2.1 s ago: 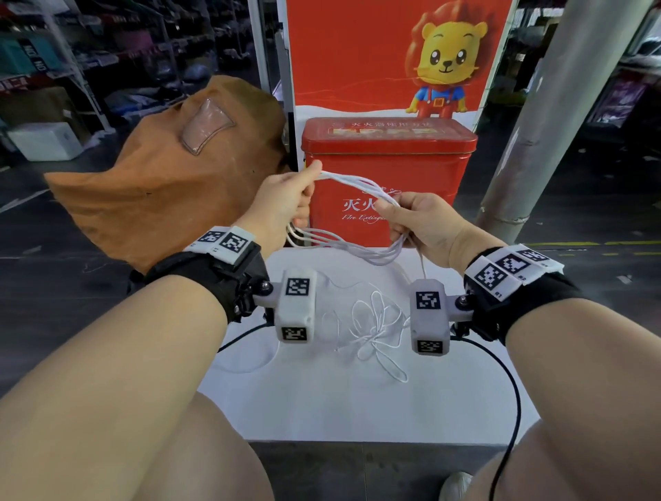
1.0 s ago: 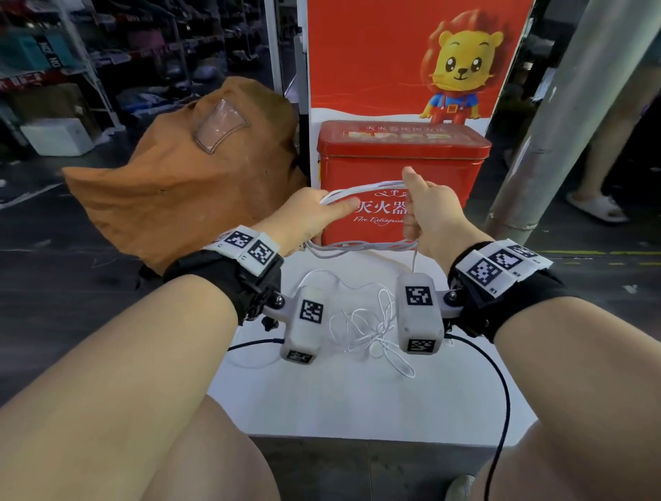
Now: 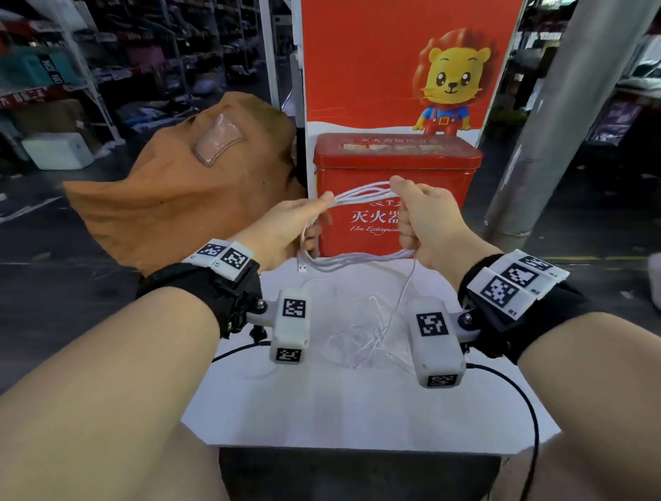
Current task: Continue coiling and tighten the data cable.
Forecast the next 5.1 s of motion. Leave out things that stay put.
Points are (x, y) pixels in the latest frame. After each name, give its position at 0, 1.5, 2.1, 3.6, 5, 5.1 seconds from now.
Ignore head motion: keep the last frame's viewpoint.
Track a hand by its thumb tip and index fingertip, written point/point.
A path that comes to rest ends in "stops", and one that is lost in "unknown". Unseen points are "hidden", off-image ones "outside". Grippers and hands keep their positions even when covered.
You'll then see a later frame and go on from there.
white data cable: (357, 227) (358, 227) (345, 186) (378, 233) (313, 208) (315, 205)
left hand: (333, 192)/(329, 221) (363, 214)/(349, 230) (331, 173)/(334, 182) (379, 244)/(370, 251) (299, 199)/(294, 210) (303, 196)/(298, 207)
right hand: (393, 178)/(399, 201) (389, 195)/(382, 197) (375, 291)/(377, 291) (421, 177)/(408, 179) (388, 245)/(397, 267) (391, 297)/(404, 303)

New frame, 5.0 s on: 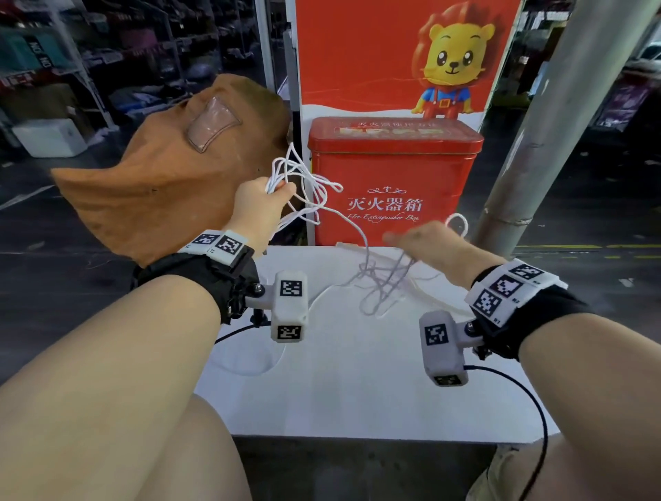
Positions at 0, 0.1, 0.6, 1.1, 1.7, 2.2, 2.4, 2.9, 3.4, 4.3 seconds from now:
white data cable: (306, 194) (308, 191) (351, 227) (355, 223) (351, 212) (357, 214) (366, 210) (371, 193) (381, 203) (371, 215)
left hand: (292, 185)/(286, 197) (296, 182)/(291, 193) (355, 194)/(338, 216) (348, 180)/(314, 201) (320, 164)/(299, 192) (324, 173)/(332, 197) (338, 183)/(347, 194) (332, 155)/(341, 187) (355, 180)/(359, 218) (341, 167)/(366, 203)
right hand: (384, 233)/(393, 255) (386, 286)/(400, 293) (366, 187)/(372, 174) (371, 207)/(382, 199) (387, 176)/(383, 198) (408, 163)/(410, 200) (424, 165)/(413, 202) (435, 167)/(422, 197) (435, 158)/(424, 191) (416, 173)/(407, 202)

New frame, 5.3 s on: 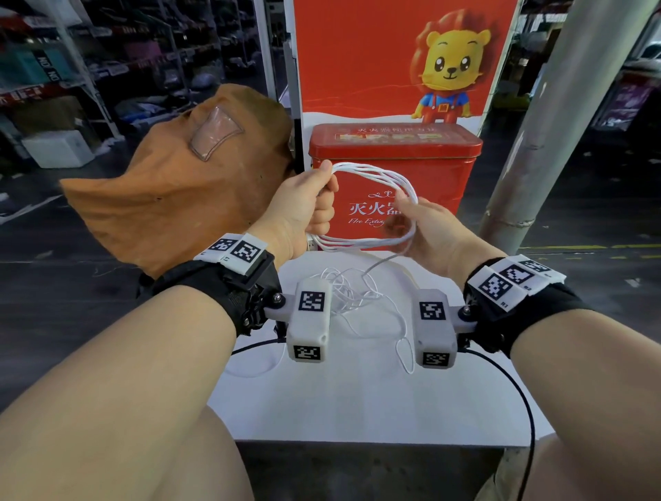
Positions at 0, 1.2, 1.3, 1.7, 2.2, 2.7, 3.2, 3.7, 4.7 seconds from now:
white data cable: (364, 209) (341, 202) (342, 200) (336, 198) (330, 214) (341, 225) (337, 231) (344, 246) (370, 240)
left hand: (329, 163)/(332, 189) (300, 161)/(308, 185) (299, 159)/(307, 184) (290, 156)/(304, 180) (307, 170)/(314, 191) (335, 184)/(337, 204) (332, 189)/(337, 207) (356, 211)/(364, 227) (372, 182)/(349, 219)
right hand: (392, 192)/(384, 210) (369, 247)/(362, 232) (361, 256)/(353, 241) (356, 268)/(345, 252) (347, 258)/(331, 263) (332, 250)/(335, 235) (336, 244)/(324, 234) (325, 246)/(354, 202) (369, 218)/(381, 214)

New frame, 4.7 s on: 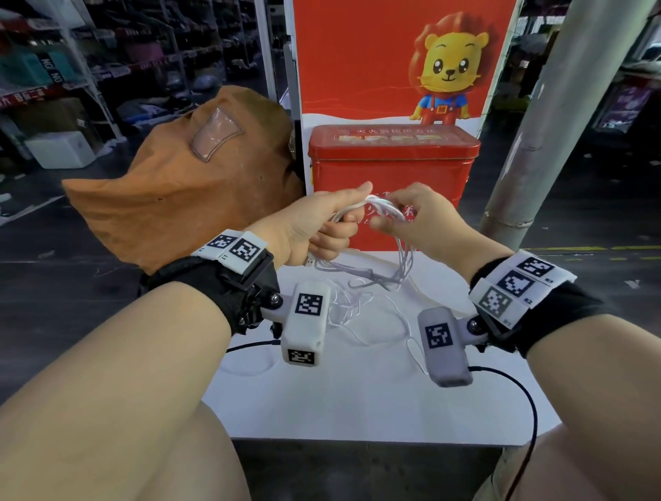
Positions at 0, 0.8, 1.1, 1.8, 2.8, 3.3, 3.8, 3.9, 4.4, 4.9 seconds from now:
white data cable: (367, 240) (364, 233) (369, 233) (363, 210) (355, 223) (362, 228) (362, 235) (361, 233) (363, 212) (357, 210)
left hand: (369, 182)/(346, 219) (347, 187)/(332, 231) (354, 200)/(355, 221) (319, 161)/(331, 181) (314, 177)/(312, 206) (342, 208)/(350, 230) (341, 183)/(343, 206) (340, 179)/(344, 203) (338, 193)/(330, 207) (330, 163)/(314, 197)
right hand: (366, 218)/(378, 215) (388, 188)/(389, 208) (399, 179)/(400, 205) (376, 226)/(394, 233) (390, 183)/(391, 211) (411, 180)/(405, 204) (372, 206)/(384, 234) (375, 201)/(389, 230) (409, 178)/(411, 207) (391, 181)/(382, 214)

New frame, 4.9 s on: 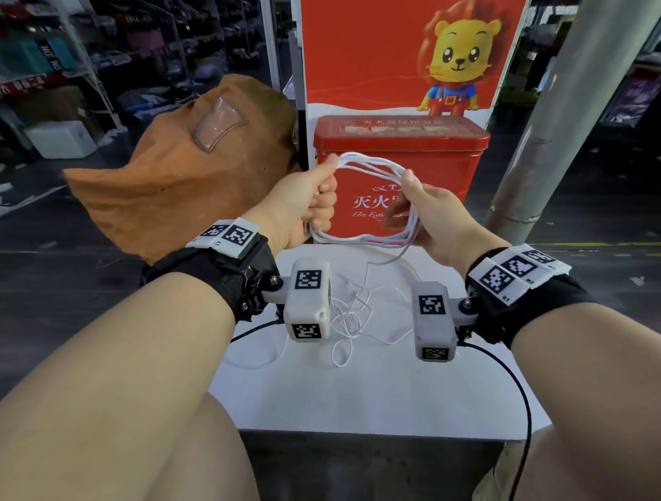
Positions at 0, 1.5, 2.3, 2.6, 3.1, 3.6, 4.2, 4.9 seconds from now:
white data cable: (366, 201) (329, 184) (325, 215) (322, 221) (339, 245) (350, 263) (338, 238) (304, 216)
left hand: (338, 153)/(322, 188) (276, 140)/(284, 175) (326, 175)/(325, 196) (320, 180)/(324, 200) (349, 205)/(366, 216) (357, 223)/(358, 246) (355, 204)/(340, 217) (294, 200)/(293, 214)
right hand: (400, 173)/(390, 206) (377, 252)/(371, 250) (348, 242)/(346, 246) (352, 245)/(332, 250) (338, 243)/(341, 225) (333, 245)/(364, 226) (351, 259)/(350, 258) (469, 140)/(453, 174)

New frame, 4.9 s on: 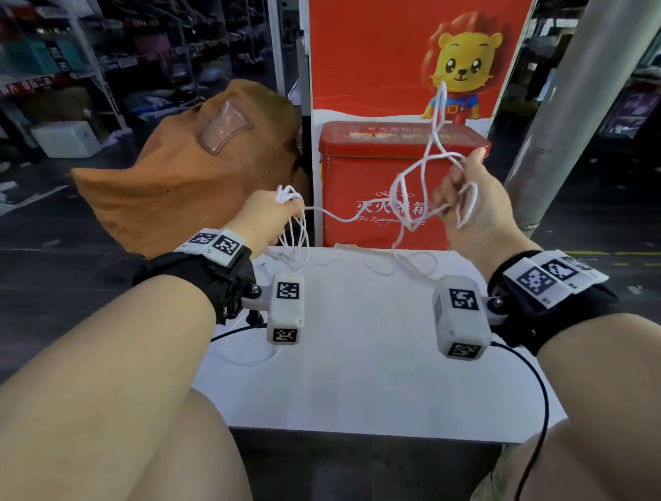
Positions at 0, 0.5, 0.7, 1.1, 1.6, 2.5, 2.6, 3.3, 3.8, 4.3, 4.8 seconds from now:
white data cable: (310, 219) (336, 206) (349, 203) (361, 238) (366, 253) (365, 251) (363, 244) (368, 219) (362, 227) (362, 222) (352, 206)
left hand: (300, 203)/(299, 216) (336, 172)/(339, 193) (352, 175)/(353, 197) (379, 207)/(350, 225) (376, 188)/(345, 221) (360, 203)/(350, 219) (352, 194)/(344, 209) (340, 179)/(340, 192) (353, 188)/(351, 213) (347, 168)/(339, 205) (323, 151)/(310, 180)
right hand: (471, 148)/(456, 181) (390, 230)/(386, 221) (340, 229)/(345, 228) (399, 180)/(394, 207) (361, 225)/(358, 209) (372, 229)/(372, 229) (380, 239)/(376, 229) (404, 179)/(395, 206) (391, 180)/(393, 209) (381, 186)/(389, 211) (377, 214)/(375, 230)

